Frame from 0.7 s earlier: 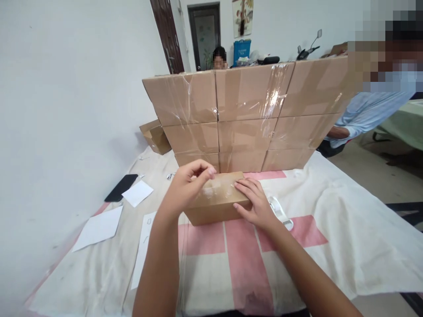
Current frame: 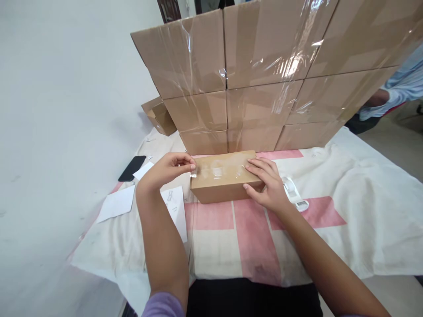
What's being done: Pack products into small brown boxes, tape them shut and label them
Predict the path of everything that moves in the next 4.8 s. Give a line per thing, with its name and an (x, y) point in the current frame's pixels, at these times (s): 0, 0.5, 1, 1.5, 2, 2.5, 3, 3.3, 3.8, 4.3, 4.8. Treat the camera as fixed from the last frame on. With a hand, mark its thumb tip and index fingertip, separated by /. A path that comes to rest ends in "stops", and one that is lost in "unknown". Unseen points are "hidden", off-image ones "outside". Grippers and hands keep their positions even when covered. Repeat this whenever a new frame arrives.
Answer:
left hand: (198, 165)/(196, 170) (199, 173)/(196, 171) (198, 173)/(197, 159) (201, 165)/(197, 164) (164, 186)/(165, 182) (159, 207)/(166, 199) (158, 204)/(161, 196) (156, 203)/(159, 199) (168, 193)/(171, 192) stops
right hand: (245, 184)/(244, 167) (243, 184)/(243, 168) (243, 184)/(244, 169) (242, 184)/(244, 169) (243, 184)/(244, 169) (227, 224)/(220, 225) (172, 218)/(169, 201) stops

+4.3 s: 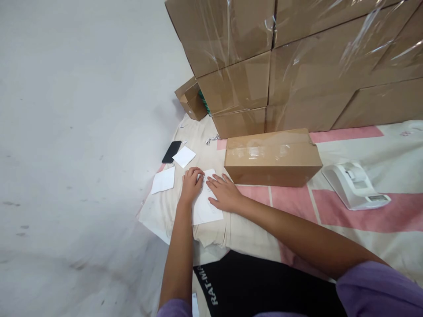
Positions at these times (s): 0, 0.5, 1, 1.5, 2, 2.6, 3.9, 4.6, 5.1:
small white label sticker: (204, 176) (204, 176) (204, 176) (204, 176) (194, 175) (210, 179) stops
left hand: (201, 176)/(204, 176) (202, 174)/(203, 175) (200, 174)/(202, 175) (200, 174)/(202, 176) (193, 173)/(195, 174) (206, 180)/(209, 181) (210, 181)/(211, 182) (210, 180)/(211, 185) (210, 181)/(210, 187)
right hand: (208, 198)/(207, 182) (208, 198)/(207, 182) (208, 198)/(206, 182) (207, 198)/(205, 181) (208, 194)/(204, 179) (211, 178)/(212, 184) (212, 180)/(215, 179) (210, 184)/(214, 183) (210, 183)/(216, 183)

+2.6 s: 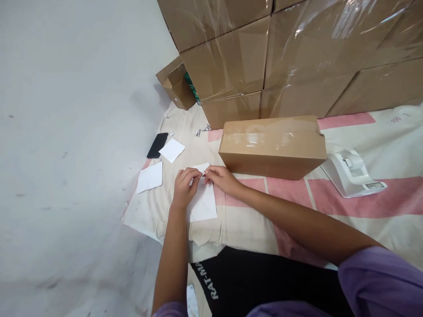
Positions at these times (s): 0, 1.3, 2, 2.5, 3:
right hand: (204, 172)/(205, 179) (205, 175)/(208, 173) (203, 179)/(207, 178) stops

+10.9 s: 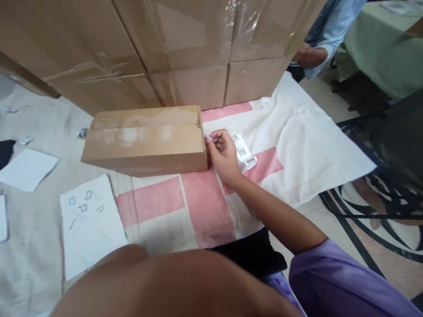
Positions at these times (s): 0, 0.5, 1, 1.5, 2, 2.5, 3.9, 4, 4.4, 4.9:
small brown cardboard box: (147, 141) (147, 141) (147, 141) (160, 144) stops
right hand: (206, 137)/(210, 139) (207, 137)/(210, 138) (209, 138)/(208, 139) (208, 140)/(206, 141) (208, 140)/(204, 141) (206, 146)/(202, 147) (204, 151)/(201, 146) (204, 151)/(201, 146) (206, 152)/(202, 149) (208, 154)/(201, 150)

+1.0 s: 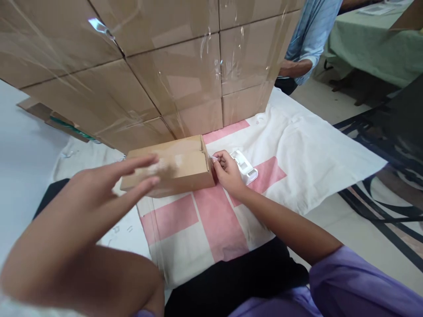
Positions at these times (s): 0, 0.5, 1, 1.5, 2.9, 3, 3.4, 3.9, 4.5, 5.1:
right hand: (213, 159)/(213, 160) (213, 160)/(211, 161) (213, 161)/(209, 162) (212, 165)/(209, 167) (210, 170)/(208, 166) (210, 170)/(208, 166) (212, 171)/(208, 168) (214, 173)/(208, 170) (211, 173)/(207, 168) (211, 164)/(210, 166)

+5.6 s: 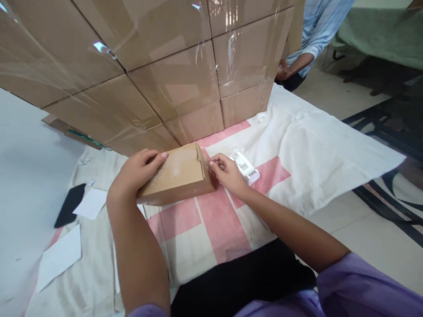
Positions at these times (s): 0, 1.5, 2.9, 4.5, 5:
small brown cardboard box: (176, 174) (190, 184) (183, 170) (174, 172) (174, 174)
left hand: (166, 155)/(165, 163) (189, 162)/(185, 168) (169, 147)/(166, 160) (161, 150)/(159, 162) (161, 150)/(160, 161)
right hand: (210, 163)/(211, 166) (231, 162)/(221, 161) (232, 159)/(223, 156) unknown

